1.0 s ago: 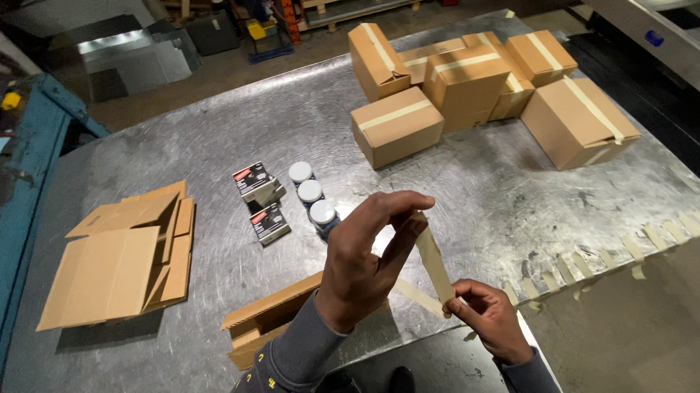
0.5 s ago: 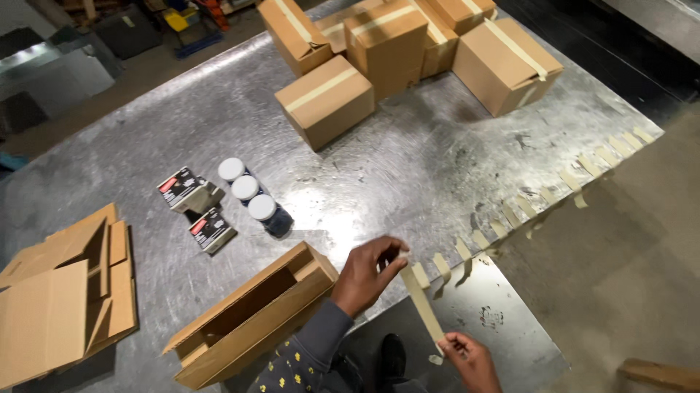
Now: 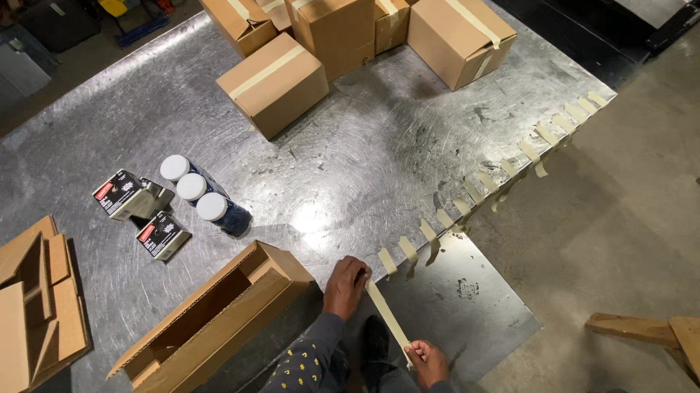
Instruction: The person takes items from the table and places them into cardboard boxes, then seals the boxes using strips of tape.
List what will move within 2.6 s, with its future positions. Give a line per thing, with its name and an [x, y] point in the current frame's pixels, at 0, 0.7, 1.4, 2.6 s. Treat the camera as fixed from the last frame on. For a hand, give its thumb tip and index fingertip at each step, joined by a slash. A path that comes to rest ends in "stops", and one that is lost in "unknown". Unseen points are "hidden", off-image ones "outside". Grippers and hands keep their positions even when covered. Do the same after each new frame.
strip of masking tape: [388, 318] [388, 318] [359, 281] [359, 281]
long open cardboard box: [210, 322] [210, 322] [210, 322] [220, 340]
left hand: [365, 273]/[367, 273] [361, 301]/[371, 279] [241, 336]/[228, 318] outside/[162, 391]
right hand: [405, 343]/[410, 354] [403, 340]/[412, 352] [400, 310]/[401, 311] [280, 274]/[288, 260]

